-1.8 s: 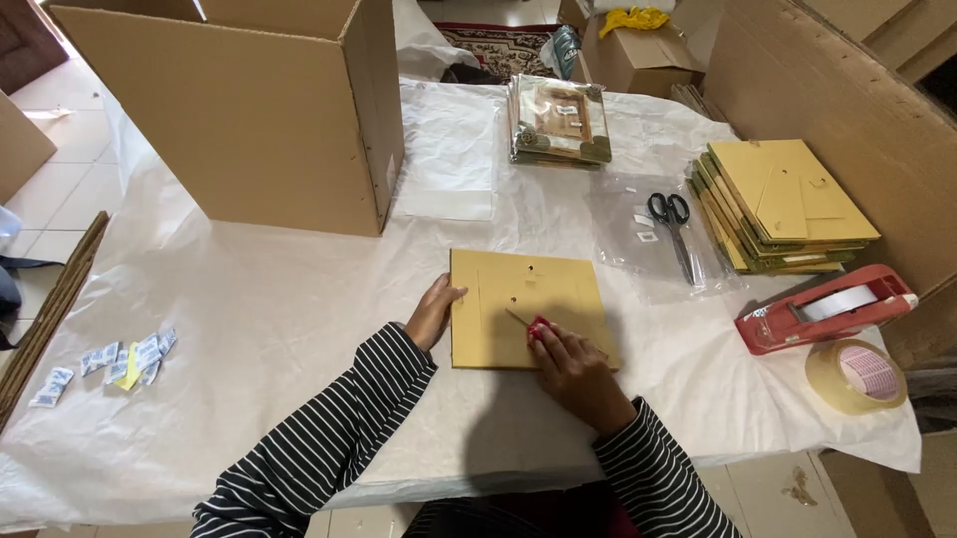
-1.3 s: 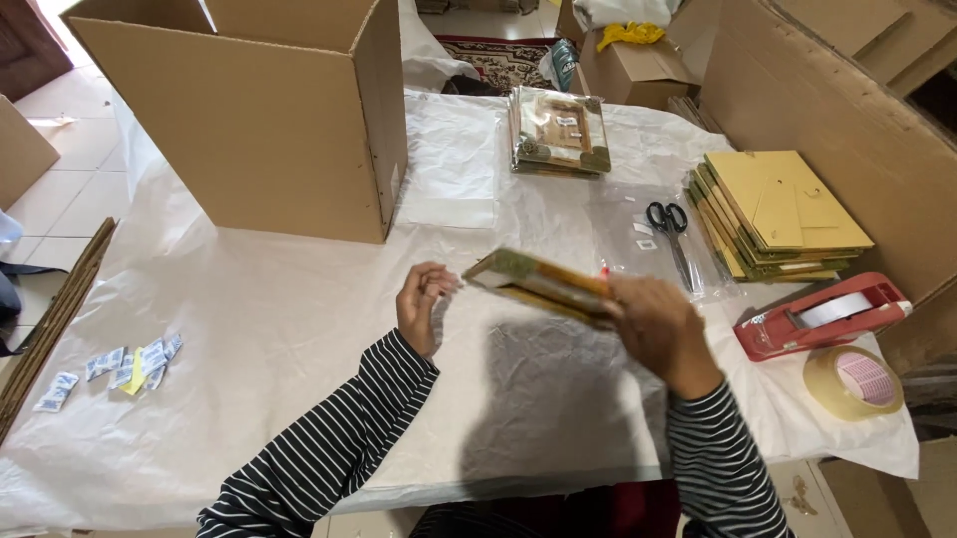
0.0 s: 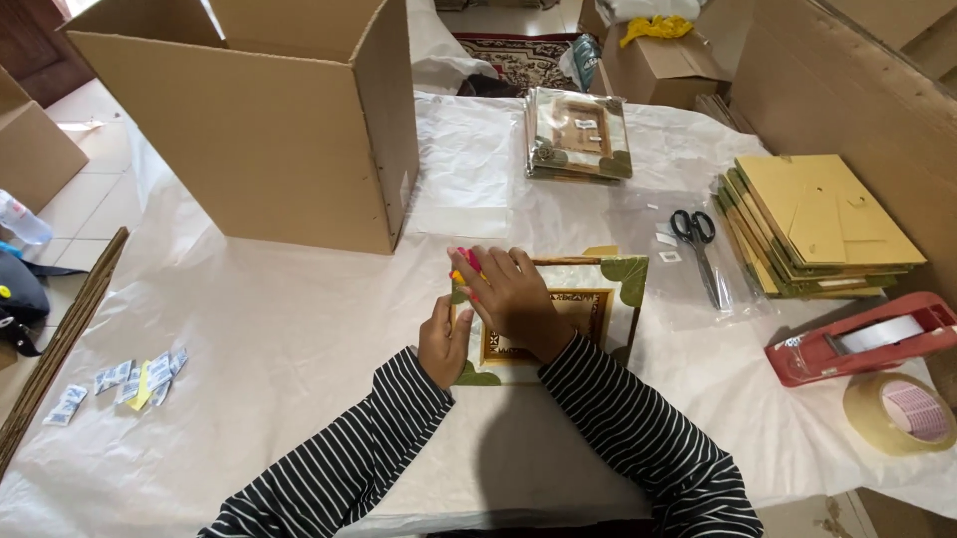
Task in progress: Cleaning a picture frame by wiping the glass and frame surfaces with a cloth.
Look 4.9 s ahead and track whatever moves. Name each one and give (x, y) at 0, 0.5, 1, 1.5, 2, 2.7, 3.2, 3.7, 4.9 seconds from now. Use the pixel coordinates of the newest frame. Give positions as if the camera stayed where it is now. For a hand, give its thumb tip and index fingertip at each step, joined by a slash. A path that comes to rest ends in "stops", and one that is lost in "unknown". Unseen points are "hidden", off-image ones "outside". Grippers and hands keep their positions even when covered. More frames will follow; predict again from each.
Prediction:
green and white picture frame: (546, 320) (551, 323) (551, 323) (545, 320) (536, 314) (515, 297) (523, 303) (522, 305) (508, 297)
pink and orange cloth: (465, 266) (502, 249) (497, 258) (483, 252) (514, 239) hidden hidden (564, 214) (475, 313)
left hand: (463, 310)/(469, 298) (469, 312)/(475, 301) (468, 312)/(475, 300) (466, 305)/(471, 298) (462, 294)/(472, 291) (437, 282)/(446, 289) (447, 285)/(458, 289) (447, 285)/(457, 289) (415, 274)/(445, 289)
right hand: (459, 286)/(451, 254) (498, 263)/(504, 248) (492, 265)/(505, 261) (480, 274)/(475, 250) (503, 257)/(508, 247) (562, 228)/(565, 233) (578, 213)/(585, 241) (554, 229)/(556, 231) (448, 347)/(433, 318)

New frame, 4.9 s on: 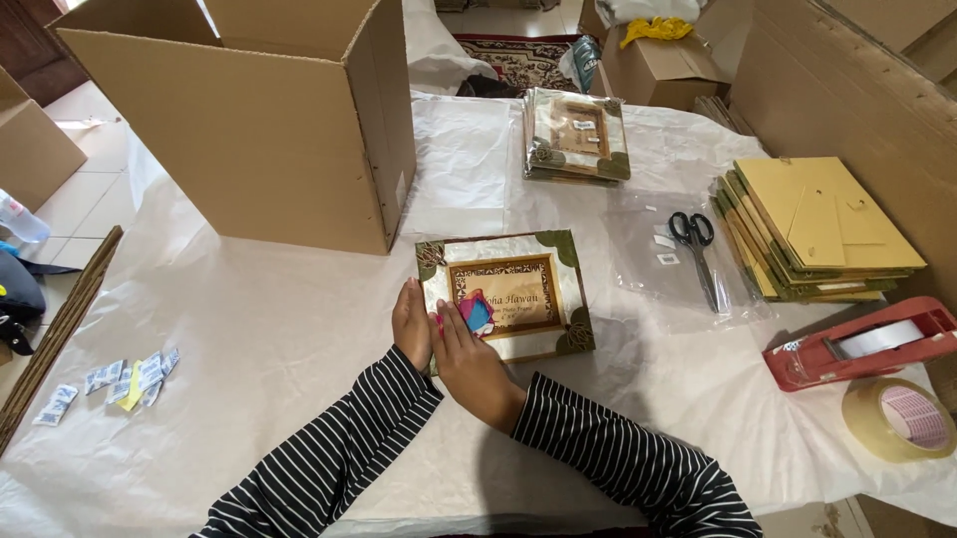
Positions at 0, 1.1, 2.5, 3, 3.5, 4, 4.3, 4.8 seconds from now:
pink and orange cloth: (471, 314) (539, 306) (517, 311) (544, 317) (485, 351) (525, 326) (545, 316) (574, 291)
left hand: (410, 274)/(441, 289) (450, 283)/(437, 287) (451, 302)/(443, 288) (448, 299)/(442, 287) (448, 294)/(445, 286) (440, 285)/(438, 288) (434, 282)/(436, 289) (434, 280)/(434, 288)
right hand: (443, 348)/(429, 318) (535, 328)/(534, 312) (499, 330)/(506, 326) (546, 323)/(549, 318) (490, 373)/(490, 377) (533, 339)/(538, 339) (553, 326)/(556, 324) (603, 294)/(593, 289)

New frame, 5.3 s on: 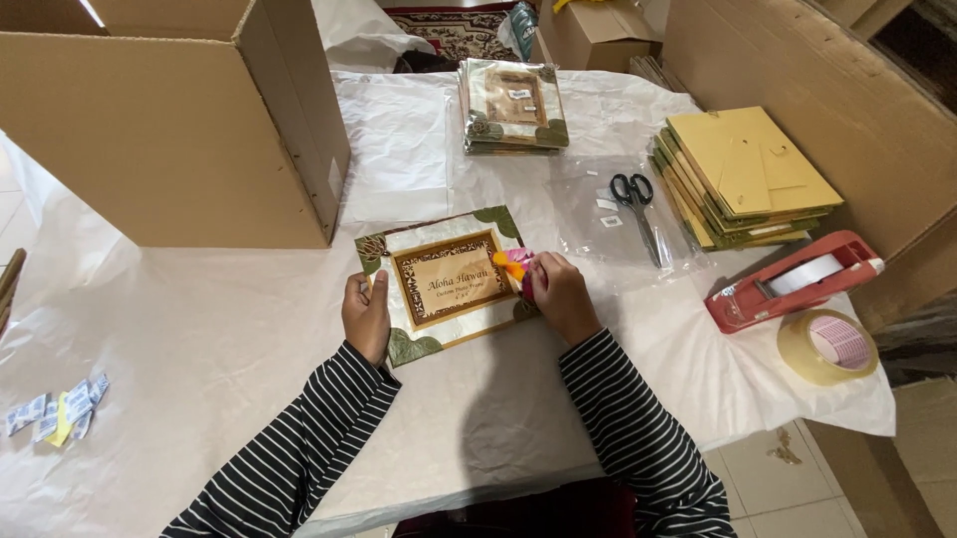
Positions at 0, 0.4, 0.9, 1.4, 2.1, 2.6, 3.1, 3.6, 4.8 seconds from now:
green and white picture frame: (450, 281) (453, 283) (455, 283) (478, 296) (490, 309) (484, 301) (485, 307) (475, 301) (471, 297)
pink and orange cloth: (517, 267) (543, 249) (535, 277) (571, 277) (587, 280) (572, 282) (575, 287) (568, 284) (579, 253)
left hand: (378, 270)/(378, 279) (387, 268)/(380, 274) (391, 281)/(382, 275) (404, 303)/(395, 291) (414, 323)/(402, 305) (413, 313)/(399, 292) (414, 328)/(396, 312) (404, 314)/(387, 295) (395, 304)/(383, 287)
right hand: (532, 271)/(532, 270) (558, 250)/(560, 249) (542, 252)/(536, 277) (593, 259)/(563, 266) (616, 281)/(595, 258) (606, 266)/(569, 267) (611, 275)/(577, 281) (592, 254)/(557, 279) (594, 231)/(575, 252)

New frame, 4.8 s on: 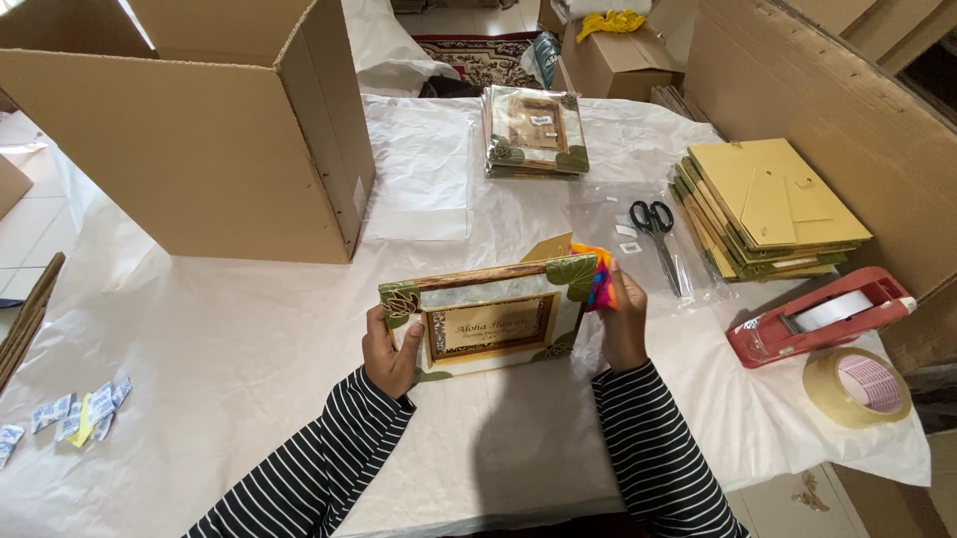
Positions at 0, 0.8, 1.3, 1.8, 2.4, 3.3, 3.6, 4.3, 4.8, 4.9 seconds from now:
green and white picture frame: (487, 318) (486, 320) (493, 324) (495, 331) stops
pink and orange cloth: (597, 279) (591, 319) (575, 328) (649, 283) (605, 282) (593, 279) (592, 279) (589, 307) (608, 311) (613, 308)
left hand: (412, 323)/(401, 305) (413, 323)/(400, 305) (419, 328)/(405, 309) (416, 337)/(404, 320) stops
right hand: (613, 258)/(593, 278) (596, 283)/(584, 299) (603, 301)/(580, 299) (680, 282)/(664, 270) (608, 282)/(598, 261) (613, 281)/(587, 273) (598, 278)/(583, 268) (603, 301)/(589, 303) (630, 303)/(590, 327) (642, 298)/(605, 313)

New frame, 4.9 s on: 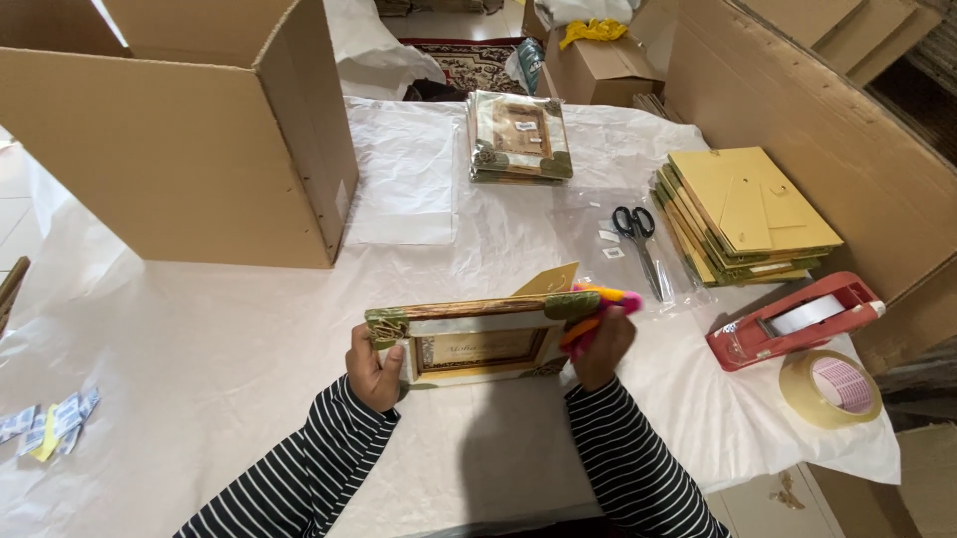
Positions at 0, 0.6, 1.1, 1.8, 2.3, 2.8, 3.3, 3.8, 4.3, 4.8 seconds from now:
pink and orange cloth: (597, 312) (573, 316) (426, 328) (544, 307) (459, 337) (413, 332) (467, 317) (527, 307) (573, 283) (585, 289)
right hand: (625, 303)/(589, 317) (563, 300)/(593, 300) (430, 319)/(417, 296) (564, 321)/(554, 301) (474, 341)/(461, 327) (431, 349)/(413, 324) (482, 329)/(467, 298) (546, 308)/(538, 297) (569, 291)/(589, 266) (590, 286)/(577, 278)

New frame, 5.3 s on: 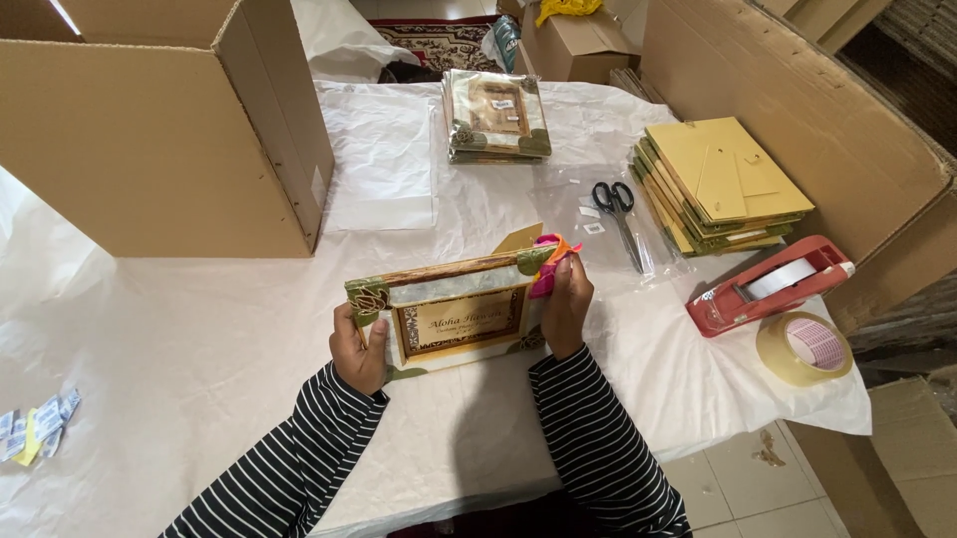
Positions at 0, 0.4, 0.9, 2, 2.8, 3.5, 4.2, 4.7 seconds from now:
pink and orange cloth: (552, 263) (553, 265) (572, 255) (558, 258) (575, 282) (422, 315) (410, 360) (479, 303)
right hand: (575, 258)/(546, 270) (576, 264)/(542, 264) (584, 262)/(560, 262) (558, 263)/(556, 242) (578, 285)/(584, 260) (433, 340)/(414, 323) (423, 360)/(417, 356) (489, 309)/(488, 298)

